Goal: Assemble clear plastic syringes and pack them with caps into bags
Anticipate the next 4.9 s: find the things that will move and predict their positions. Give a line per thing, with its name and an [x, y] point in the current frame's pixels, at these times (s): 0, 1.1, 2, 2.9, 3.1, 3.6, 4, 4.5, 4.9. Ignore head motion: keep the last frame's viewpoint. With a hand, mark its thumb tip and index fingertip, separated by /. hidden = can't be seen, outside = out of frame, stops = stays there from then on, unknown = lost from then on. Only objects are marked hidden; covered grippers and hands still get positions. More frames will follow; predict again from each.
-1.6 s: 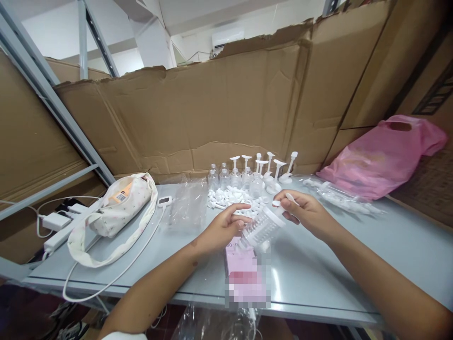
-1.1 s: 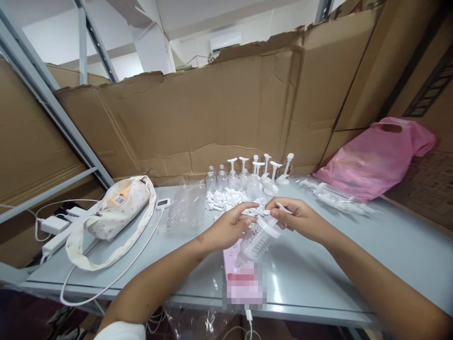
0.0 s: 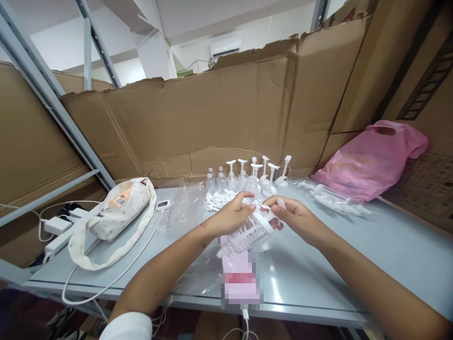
assembled clear syringe with white plunger: [253, 230] hidden [256, 223] [278, 213] [281, 211] [284, 219] [274, 240] [274, 244] [269, 240]
clear plastic bag: [216, 263] [233, 236] [251, 213] [272, 206] [275, 205] [283, 227] [277, 249] [279, 255] [268, 249]
handful of white nozzle caps: hidden hidden hidden hidden hidden [315, 250] [316, 266] [313, 269] [301, 267]
left hand: [257, 202]/[257, 195] [259, 199]/[272, 192] [246, 155]/[259, 122] [221, 223]/[229, 217] [223, 223]/[227, 218] [217, 212]/[219, 214] [216, 214]/[218, 216] [220, 220]/[216, 217] [224, 197]/[222, 202]
right hand: [269, 205]/[262, 214] [257, 215]/[255, 215] [246, 242]/[249, 209] unknown

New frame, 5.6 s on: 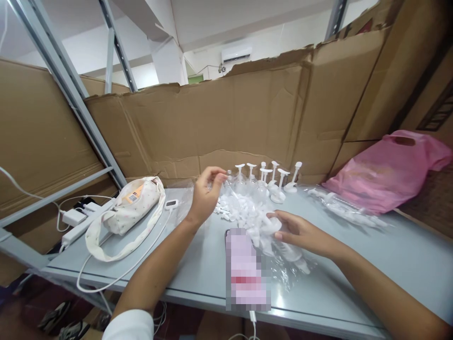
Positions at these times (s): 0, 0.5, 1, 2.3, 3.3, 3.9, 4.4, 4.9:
assembled clear syringe with white plunger: [280, 236] [282, 226] [280, 228] [282, 241] [284, 240] [279, 246] [273, 271] [279, 282]
clear plastic bag: [269, 231] [275, 219] [273, 219] [275, 240] [276, 240] [270, 240] [271, 269] [272, 268]
handful of white nozzle caps: [302, 265] [289, 259] [287, 259] [292, 270] [293, 270] [282, 277] [271, 315] [269, 314]
left hand: [222, 175]/[224, 175] [228, 227]/[239, 221] [229, 225]/[234, 224] [219, 198]/[224, 197] [224, 197]/[224, 195] [225, 200]/[216, 185] [240, 210]/[245, 197] [237, 210]/[244, 197]
right hand: [272, 233]/[263, 220] [278, 212]/[268, 207] [275, 214]/[268, 207] [271, 229]/[264, 220] [272, 224]/[266, 218] [271, 232]/[263, 225] [270, 234]/[256, 232] [282, 202]/[269, 195]

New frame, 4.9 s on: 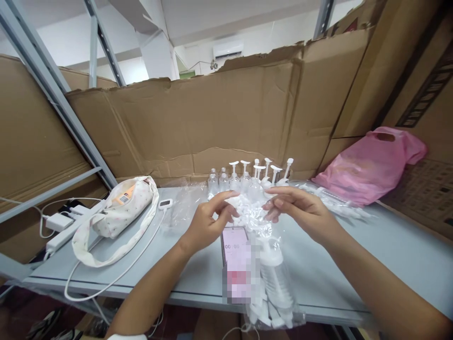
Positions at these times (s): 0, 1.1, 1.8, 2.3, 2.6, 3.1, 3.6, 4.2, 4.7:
assembled clear syringe with white plunger: [275, 278] [285, 284] [286, 312] [317, 285] [321, 291] [310, 255] [350, 192] [338, 197] [338, 197]
clear plastic bag: [268, 264] [280, 277] [288, 314] [308, 268] [314, 272] [298, 245] [345, 189] [325, 191] [339, 195]
handful of white nozzle caps: [266, 310] [278, 323] outside [292, 306] [304, 316] [289, 284] [357, 220] hidden hidden
left hand: [232, 208]/[239, 195] [255, 236]/[255, 210] [260, 251]/[262, 257] [228, 223]/[231, 229] [287, 271]/[287, 249] [280, 217]/[287, 218] [237, 213]/[238, 207] [213, 213]/[219, 215] [226, 215]/[228, 210]
right hand: [276, 199]/[264, 192] [280, 213]/[267, 204] [271, 244]/[270, 252] [329, 213]/[323, 212] [321, 218]/[316, 218] [323, 253]/[297, 218] [347, 192]/[352, 189] [302, 173]/[317, 177] [280, 176]/[283, 174]

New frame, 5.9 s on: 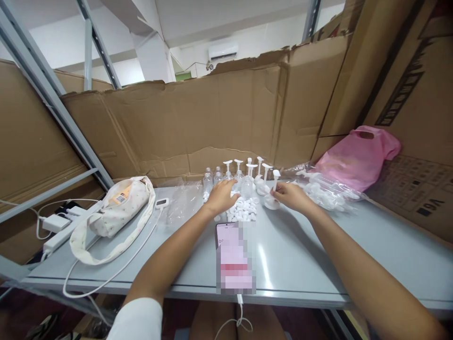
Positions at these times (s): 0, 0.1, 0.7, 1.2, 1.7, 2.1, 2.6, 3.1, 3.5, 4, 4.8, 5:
white plunger with screw lid: [274, 191] [274, 193] [283, 179] [280, 184] [271, 187] [266, 190] [270, 190] [268, 188] [264, 188] [264, 193] stops
clear syringe barrel: [247, 186] [247, 185] [246, 184] [239, 191] [236, 195] [241, 200] [247, 199] [240, 200] [238, 197] [236, 203] [238, 205] [235, 207]
left hand: [239, 195]/[238, 183] [248, 190]/[246, 176] [242, 183]/[240, 175] [230, 194]/[230, 187] [231, 204]/[228, 188] [227, 212]/[240, 204] [235, 209]/[249, 196] [219, 211]/[223, 213] [217, 200]/[218, 197] [219, 204]/[215, 206] [223, 213]/[227, 205] [219, 214]/[224, 209]
right hand: [272, 193]/[273, 196] [271, 195]/[274, 199] [278, 176]/[277, 179] [270, 186]/[271, 187] [263, 189]/[265, 191] [258, 190]/[259, 193] [260, 189]/[259, 191] [260, 188]/[259, 192] [262, 188]/[259, 189] [261, 201]/[260, 197] [259, 196]/[259, 195] [255, 200]/[256, 198]

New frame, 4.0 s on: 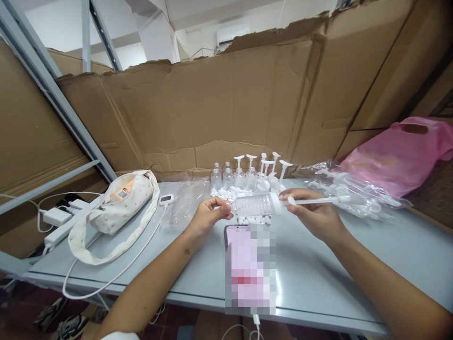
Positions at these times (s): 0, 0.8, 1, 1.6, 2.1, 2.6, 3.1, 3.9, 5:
white plunger with screw lid: [303, 202] [301, 198] [299, 201] [294, 204] [298, 213] [286, 211] [292, 190] [282, 203] [288, 204]
clear syringe barrel: [253, 206] [254, 208] [250, 209] [248, 211] [245, 204] [245, 214] [252, 201] [254, 205] [251, 210]
left hand: [232, 206]/[226, 208] [235, 216]/[240, 206] [230, 217]/[236, 210] [233, 219]/[231, 215] [228, 211]/[234, 197] [231, 219]/[235, 214] [234, 210]/[234, 205] [229, 209]/[231, 201] [234, 216]/[234, 214]
right hand: [285, 206]/[283, 200] [282, 199]/[281, 198] [278, 205]/[278, 202] [272, 207]/[273, 207] [274, 216]/[272, 212] [274, 216]/[268, 212] [293, 193]/[290, 175] [280, 189]/[272, 189] [278, 201]/[276, 199]

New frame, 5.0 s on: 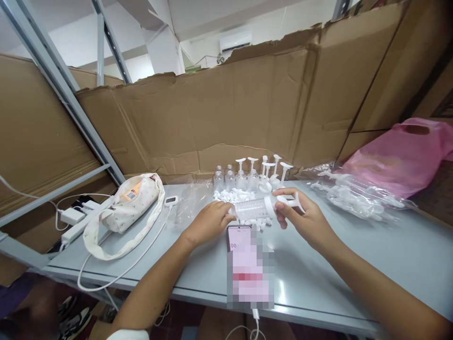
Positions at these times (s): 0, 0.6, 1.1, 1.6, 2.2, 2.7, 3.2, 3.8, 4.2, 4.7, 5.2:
white plunger with screw lid: [285, 203] [287, 194] [279, 190] [293, 185] [286, 182] [315, 183] [357, 183] [320, 173] [342, 166] [313, 192] [275, 217]
clear syringe barrel: [251, 210] [256, 198] [261, 191] [273, 169] [273, 182] [273, 174] [293, 199] [281, 211] [286, 209] [281, 247] [269, 260]
small white nozzle tip: [231, 212] [239, 200] [249, 178] [259, 156] [253, 162] [249, 167] [257, 208] [251, 241] [247, 244] [250, 288] hidden
clear plastic bag: [192, 203] [192, 207] [189, 205] [213, 184] [246, 259] [262, 270] [275, 290] [263, 325] [258, 331] outside outside
left hand: [235, 216]/[235, 214] [185, 226]/[191, 217] [166, 202]/[173, 193] [175, 224]/[177, 217] [232, 214]/[233, 208] [221, 202]/[231, 208] [228, 216]/[236, 208] [241, 233]/[253, 221] [249, 238]/[257, 223] [259, 243]/[269, 226] [249, 220]/[263, 202]
right hand: [274, 201]/[274, 199] [306, 186]/[282, 195] [290, 193]/[276, 189] [305, 188]/[291, 180] [292, 187]/[282, 184] [338, 183]/[310, 178] [388, 163]/[345, 176] [339, 135]/[311, 169] [370, 120]/[323, 164] [324, 154]/[298, 194] [270, 188]/[296, 232]

